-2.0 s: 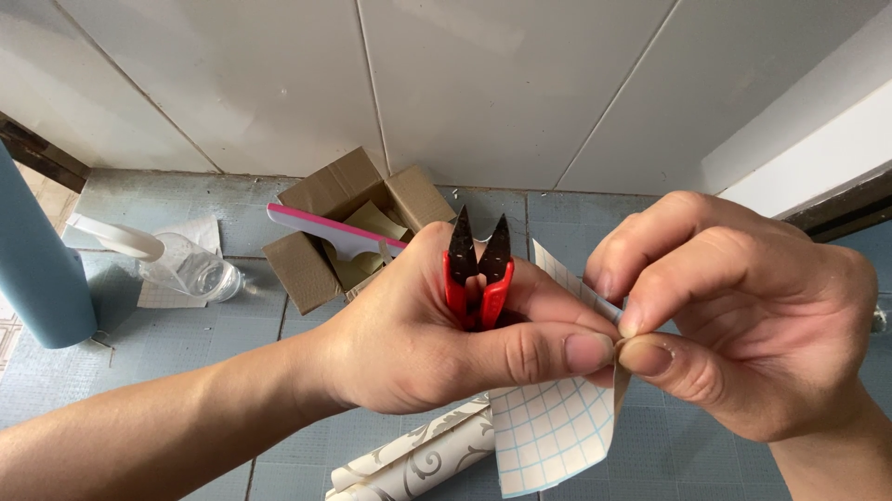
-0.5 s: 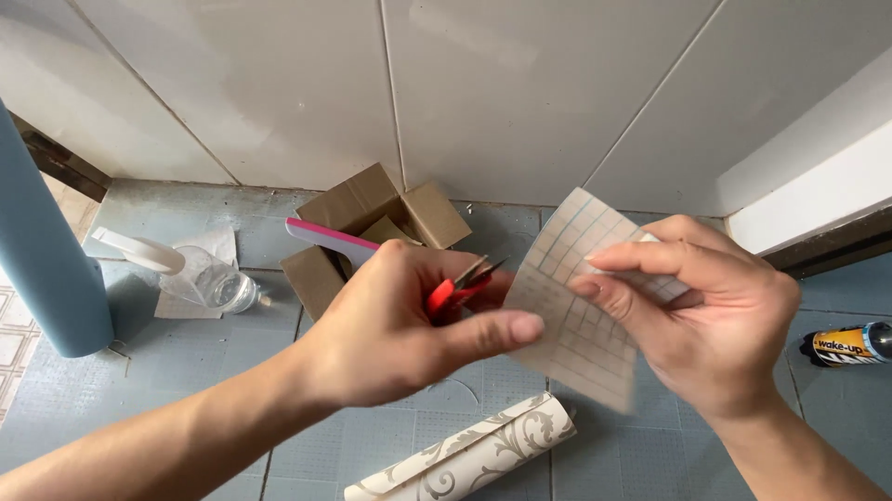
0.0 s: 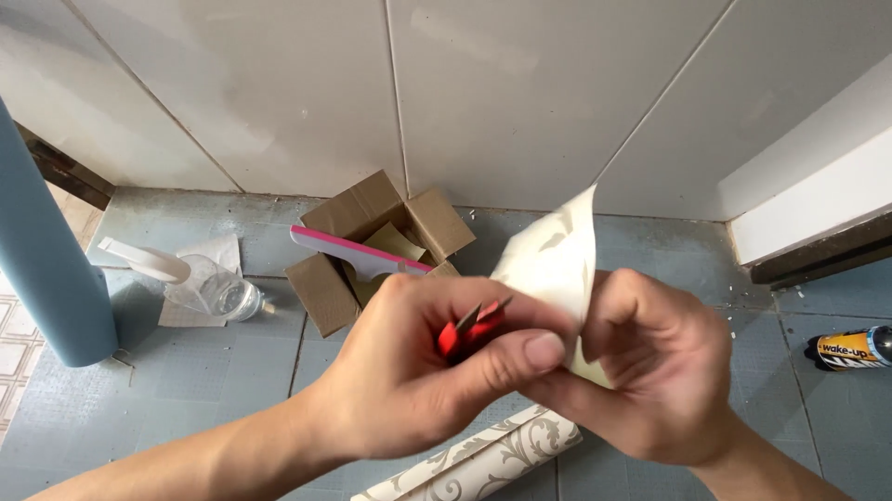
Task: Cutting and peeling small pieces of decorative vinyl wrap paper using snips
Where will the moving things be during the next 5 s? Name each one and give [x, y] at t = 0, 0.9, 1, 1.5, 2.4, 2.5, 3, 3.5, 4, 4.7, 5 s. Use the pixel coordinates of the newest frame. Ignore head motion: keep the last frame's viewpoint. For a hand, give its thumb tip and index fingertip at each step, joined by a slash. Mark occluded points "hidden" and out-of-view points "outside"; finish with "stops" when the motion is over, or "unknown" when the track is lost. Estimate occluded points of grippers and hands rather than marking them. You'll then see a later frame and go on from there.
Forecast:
red thread snips: [470, 328] [488, 373] [491, 378] [511, 426] [517, 428] [515, 418] [508, 418] [501, 377] [504, 371] [503, 364] [503, 361]
small patterned vinyl piece: [557, 278] [605, 382] [601, 386] [571, 470] [600, 333] [607, 326] [599, 305] [611, 310] [616, 311] stops
left hand: [554, 346]/[562, 351] [598, 474]/[581, 414] [611, 463]/[585, 421] [587, 421]/[610, 437] [611, 443]/[594, 419] [605, 454]/[612, 381] [593, 424]/[585, 416] [602, 427]/[578, 412] [598, 424]/[583, 409] [598, 423]/[583, 403] [596, 417]/[582, 403]
right hand: [525, 380]/[606, 369] outside/[624, 458] [653, 500]/[630, 463] [623, 462]/[636, 444] [594, 470]/[642, 414] [590, 465]/[645, 404] [621, 431]/[615, 408] [617, 429]/[617, 426] [623, 429]/[613, 431] [622, 425]/[619, 428] [616, 420]/[619, 423]

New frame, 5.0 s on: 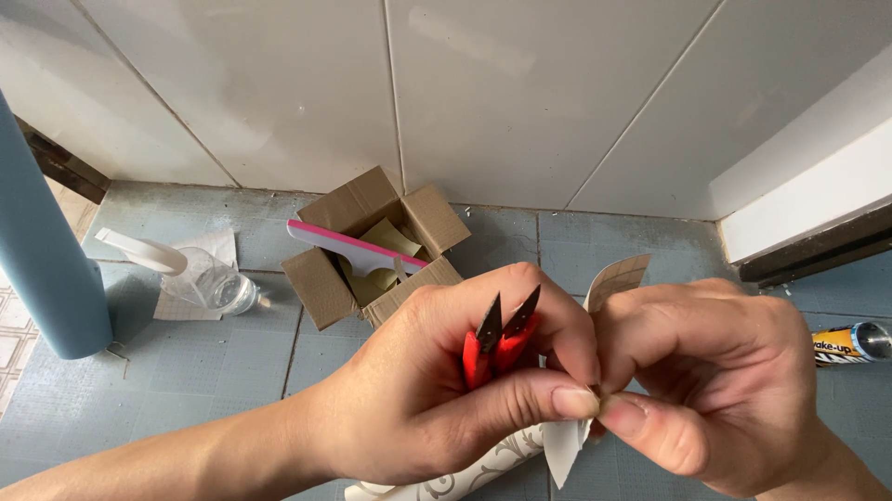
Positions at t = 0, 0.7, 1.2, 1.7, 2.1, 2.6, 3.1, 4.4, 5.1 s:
red thread snips: [495, 342] [478, 292] [479, 290] [477, 290] [473, 280] [473, 285] [479, 288] [477, 301] [477, 300]
small patterned vinyl piece: [606, 295] [580, 376] [582, 411] [577, 415] [576, 407] [608, 420] [587, 434] [578, 439] [575, 440]
left hand: [583, 393]/[570, 382] [555, 361]/[557, 320] [571, 373]/[566, 320] [570, 376]/[565, 328] [568, 344]/[554, 319] [585, 418]/[562, 325] [594, 422]/[570, 327] [587, 422]/[554, 323] [586, 419]/[552, 335]
right hand: [603, 400]/[606, 405] [593, 346]/[587, 324] [612, 367]/[599, 330] [626, 362]/[595, 322] [632, 371]/[584, 307] [638, 423]/[585, 336] [632, 425]/[586, 346] [630, 434]/[585, 332] [620, 422]/[588, 342]

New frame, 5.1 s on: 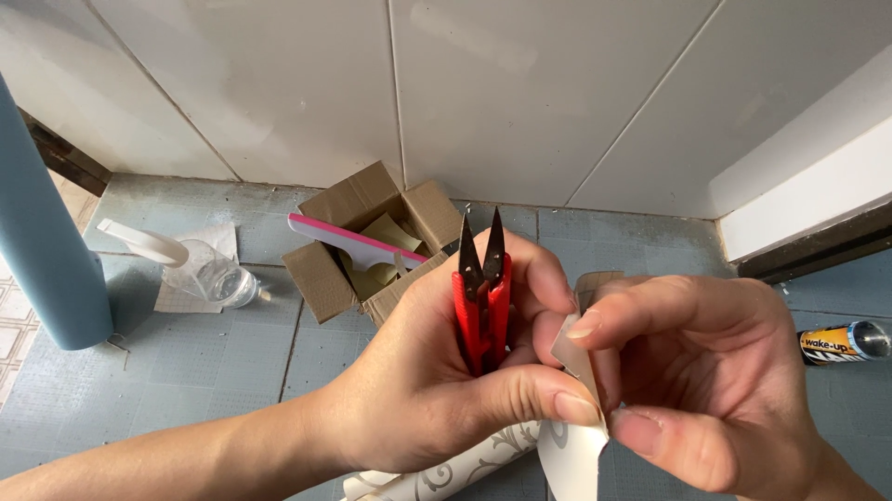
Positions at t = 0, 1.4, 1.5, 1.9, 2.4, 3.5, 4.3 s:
red thread snips: [481, 294] [482, 288] [481, 285] [461, 235] [463, 204] [479, 223] [443, 178]
small patterned vinyl piece: [577, 431] [578, 422] [575, 415] [553, 312] [551, 271] [540, 299] [535, 260]
left hand: [588, 411]/[555, 328] [587, 398]/[556, 315] [582, 392]/[556, 313] [548, 279]/[513, 244] [531, 231]/[498, 206] [512, 269]/[506, 229] [503, 241]/[457, 218]
right hand: [622, 415]/[591, 335] [622, 412]/[586, 344] [615, 405]/[590, 329] [565, 287]/[558, 221] [548, 234]/[560, 190] [540, 272]/[574, 228] [557, 251]/[582, 203]

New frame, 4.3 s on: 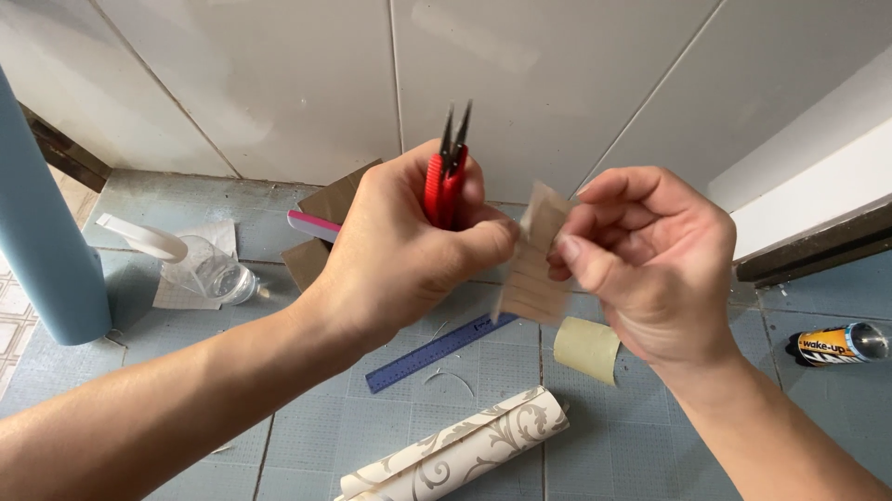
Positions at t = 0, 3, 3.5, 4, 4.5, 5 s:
red thread snips: [446, 174] [429, 229] [414, 239] [423, 226] stops
small patterned vinyl piece: [537, 257] [504, 279] [490, 282] [515, 267] [495, 245] [478, 253]
left hand: [505, 238]/[459, 215] [467, 265]/[442, 254] [457, 270]/[430, 260] [476, 254]/[443, 247] [474, 257]/[440, 250] [466, 260]/[450, 245]

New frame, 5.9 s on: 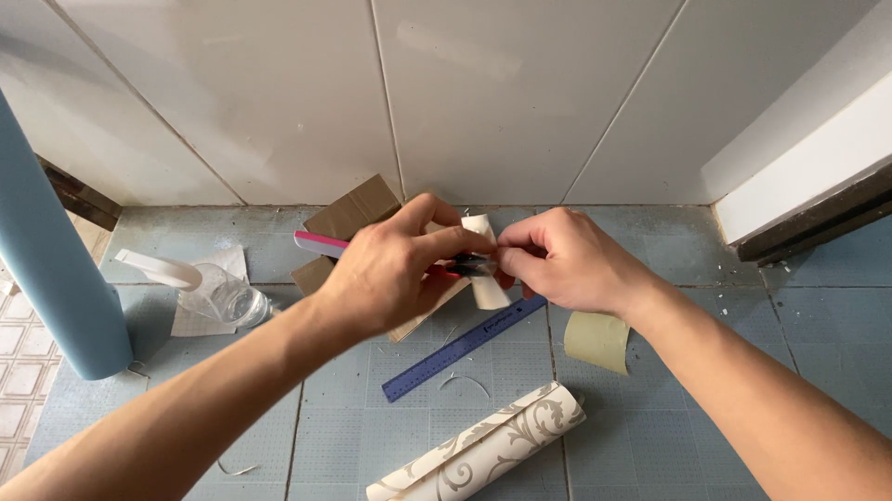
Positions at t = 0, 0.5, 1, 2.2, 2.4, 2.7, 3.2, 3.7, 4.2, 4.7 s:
red thread snips: [460, 267] [448, 285] [457, 248] [471, 268] [474, 269] [470, 261] [471, 264] [490, 286] [493, 299] [482, 289]
small patterned vinyl piece: [484, 264] [477, 300] [510, 281] [516, 292] [514, 298] [514, 295] [501, 289] [505, 299] [502, 316] [528, 306]
left hand: [455, 268]/[479, 248] [457, 292]/[454, 282] [488, 269]/[477, 271] [488, 282]/[474, 285] [488, 286]/[472, 286] [495, 288]/[482, 278] [490, 280]/[493, 269] [495, 295]/[496, 284] [492, 307]/[496, 296] [513, 298]/[506, 288]
right hand: [506, 256]/[503, 287] [478, 281]/[461, 277] [501, 266]/[488, 261] [503, 275]/[493, 280] [503, 283]/[492, 282] [504, 292]/[486, 271] [519, 253]/[506, 266] [505, 284]/[501, 287] [513, 288]/[510, 299] [544, 309]/[550, 320]

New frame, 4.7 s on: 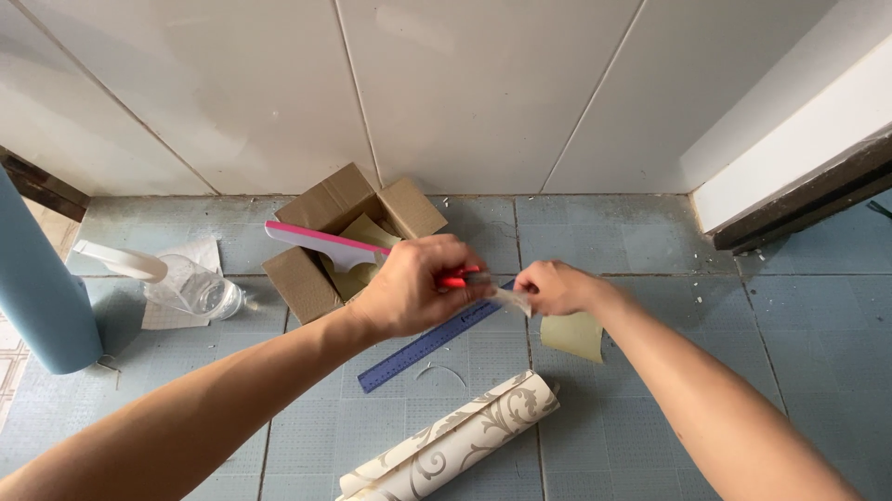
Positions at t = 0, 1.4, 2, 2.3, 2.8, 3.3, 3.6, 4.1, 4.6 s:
red thread snips: [457, 280] [424, 225] [420, 230] [397, 231] [439, 264] [437, 261] [446, 258] [525, 273] [543, 313]
small patterned vinyl piece: [507, 296] [489, 264] [499, 254] [513, 243] [522, 244] [520, 244] [517, 255] [559, 283] [593, 303]
left hand: [489, 289]/[482, 279] [458, 245]/[449, 240] [459, 245]/[455, 246] [443, 233]/[443, 242] [447, 263]/[442, 296] [445, 268]/[432, 296] [475, 266]/[459, 282] [546, 278]/[532, 291] [566, 317]/[555, 327]
right hand: [525, 300]/[531, 310] [501, 251]/[505, 245] [498, 246]/[498, 221] [516, 242]/[518, 220] [525, 244]/[527, 221] [523, 245]/[526, 224] [517, 260]/[518, 232] [570, 279]/[563, 275] [599, 301]/[615, 278]

